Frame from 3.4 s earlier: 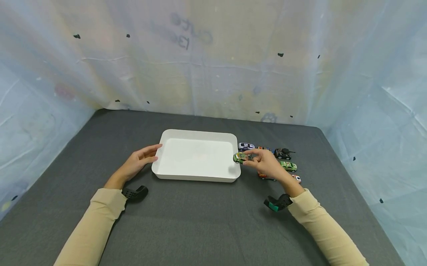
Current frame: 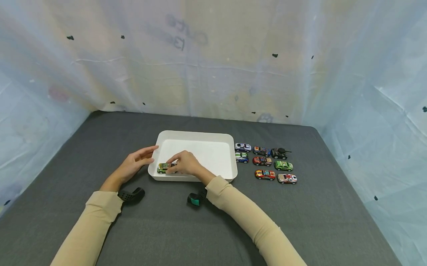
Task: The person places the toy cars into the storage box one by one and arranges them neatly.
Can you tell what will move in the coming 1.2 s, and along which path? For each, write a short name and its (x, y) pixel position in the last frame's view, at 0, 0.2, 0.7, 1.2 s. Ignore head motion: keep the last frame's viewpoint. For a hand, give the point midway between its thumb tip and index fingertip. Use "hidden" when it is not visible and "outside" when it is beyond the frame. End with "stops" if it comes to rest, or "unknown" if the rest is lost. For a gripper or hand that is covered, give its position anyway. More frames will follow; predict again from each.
right hand: (162, 168) (163, 169) (164, 166) (174, 162)

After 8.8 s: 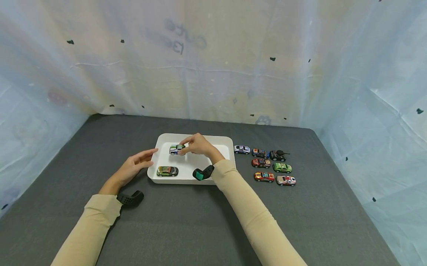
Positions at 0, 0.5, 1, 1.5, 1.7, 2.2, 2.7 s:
green, white and blue toy car: (177, 149) (173, 153) (172, 156) stops
right hand: (175, 149) (170, 152) (168, 155) (166, 158) (167, 159) (165, 155) (169, 149)

